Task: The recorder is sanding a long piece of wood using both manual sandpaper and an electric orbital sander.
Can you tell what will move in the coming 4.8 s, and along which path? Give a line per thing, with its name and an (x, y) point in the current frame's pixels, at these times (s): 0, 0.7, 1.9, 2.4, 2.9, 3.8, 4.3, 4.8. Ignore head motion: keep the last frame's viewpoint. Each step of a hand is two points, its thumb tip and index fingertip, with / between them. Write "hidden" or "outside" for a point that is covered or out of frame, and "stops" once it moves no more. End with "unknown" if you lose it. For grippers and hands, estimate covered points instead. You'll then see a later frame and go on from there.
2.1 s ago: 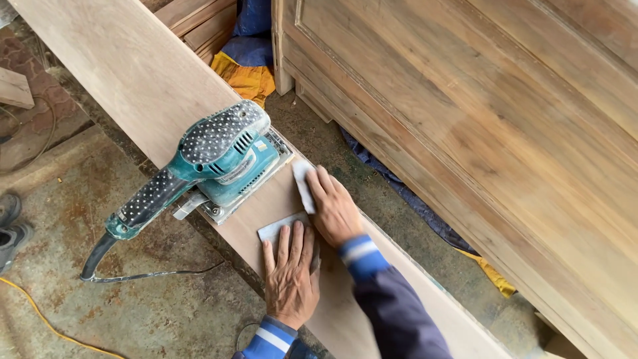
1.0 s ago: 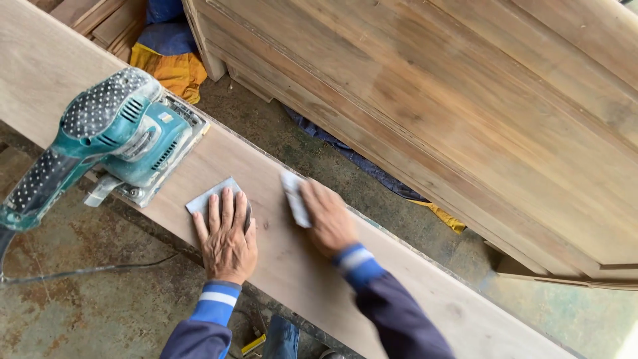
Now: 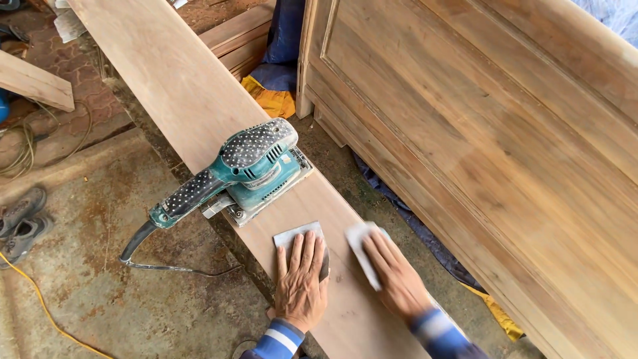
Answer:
small gray folded sandpaper: (300, 242) (288, 240) (289, 242) (394, 271) (318, 233) (335, 292) (339, 292) (335, 288)
gray sandpaper with blue backing: (368, 251) (395, 277) (346, 225) outside outside outside outside outside
left hand: (327, 277)/(317, 237) (320, 264)/(306, 234) (321, 261)/(306, 232) (423, 292)/(419, 287) (356, 264)/(355, 240) (362, 320)/(358, 288) (364, 321)/(362, 289) (359, 313)/(358, 285)
right hand: (384, 277)/(368, 239) (401, 299)/(385, 263) (352, 251)/(346, 220) unknown

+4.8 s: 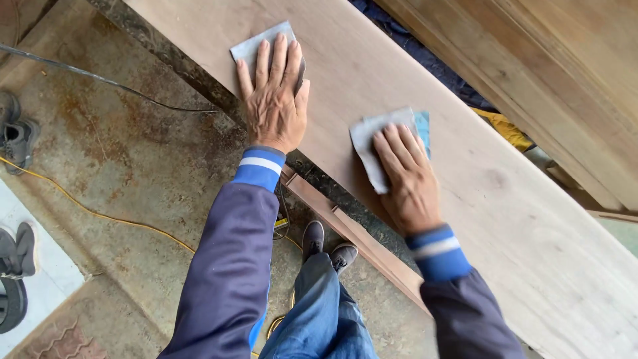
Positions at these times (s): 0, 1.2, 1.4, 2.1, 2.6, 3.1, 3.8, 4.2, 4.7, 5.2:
small gray folded sandpaper: (266, 52) (223, 14) (222, 9) (222, 9) (221, 7) (225, 6) (224, 6) outside outside outside
gray sandpaper with blue backing: (390, 145) (340, 135) (332, 123) (396, 183) (328, 78) (353, 101) (308, 70) (423, 231) (288, 131) (257, 115)
left hand: (306, 84)/(295, 43) (265, 51)/(252, 2) (264, 50)/(250, 1) (264, 51)/outside (262, 49)/(253, 2) (266, 48)/(256, 1) (267, 50)/(254, 1) (231, 15)/outside (221, 3)/outside (226, 6)/outside
right hand: (385, 179)/(384, 141) (338, 166)/(330, 125) (330, 157)/(329, 116) (383, 202)/(383, 167) (347, 119)/(330, 70) (356, 135)/(349, 91) (319, 121)/(307, 65) (402, 224)/(399, 205) (296, 154)/(276, 121) (264, 147)/(242, 110)

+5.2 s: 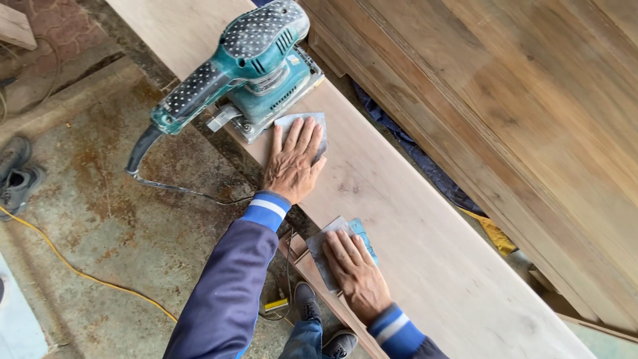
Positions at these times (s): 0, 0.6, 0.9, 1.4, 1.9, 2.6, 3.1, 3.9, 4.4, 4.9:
small gray folded sandpaper: (301, 132) (300, 133) (302, 132) (320, 176) (400, 256) (405, 260) (373, 217) (325, 153) (328, 144) (324, 147)
gray sandpaper with blue backing: (340, 249) (308, 203) (418, 338) (351, 269) outside outside (406, 323) (320, 221) (330, 224) (351, 256)
left hand: (322, 159)/(317, 124) (320, 157)/(316, 124) (322, 160)/(318, 126) (343, 205)/(336, 168) (422, 289)/(423, 251) (422, 287)/(421, 249) outside (336, 170)/(341, 153) (338, 163)/(343, 161) (339, 164)/(343, 160)
right hand: (344, 276)/(329, 244) (291, 229)/(283, 200) (407, 345)/(394, 317) (350, 294)/(343, 265) outside outside unknown

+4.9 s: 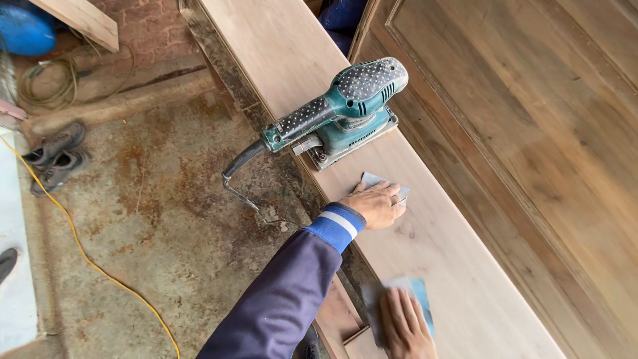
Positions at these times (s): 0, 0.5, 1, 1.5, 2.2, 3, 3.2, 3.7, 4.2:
small gray folded sandpaper: (384, 190) (372, 192) (352, 193) stops
gray sandpaper with blue backing: (398, 307) (400, 303) (400, 240) (442, 320) (419, 251) (424, 249) (432, 277) (420, 261) (425, 283)
left hand: (398, 210)/(399, 207) (380, 221)/(384, 197) (369, 218)/(363, 189) (373, 215)/(367, 185) stops
right hand: (389, 322)/(386, 295) (396, 321)/(390, 294) (393, 258)/(391, 232) (430, 330)/(432, 305) (411, 264)/(411, 240) (418, 269)/(414, 238) (423, 292)/(421, 264) (416, 275)/(410, 248) (416, 296)/(415, 269)

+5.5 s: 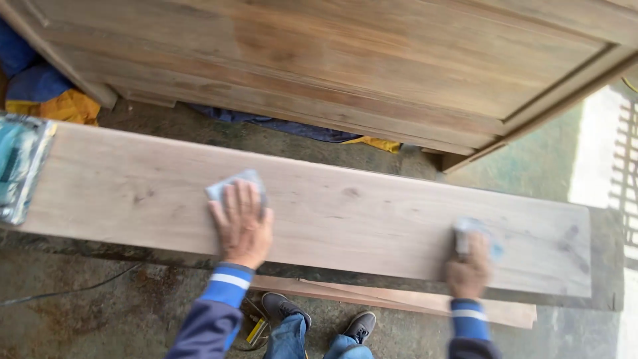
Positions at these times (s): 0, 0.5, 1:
small gray folded sandpaper: (236, 193) (307, 209) (534, 229)
gray sandpaper with blue backing: (476, 240) (548, 280) outside
left hand: (269, 211)/(250, 183) (334, 222)/(317, 196) (543, 255)/(547, 227)
right hand: (465, 257)/(470, 231) (542, 301)/(547, 273) outside

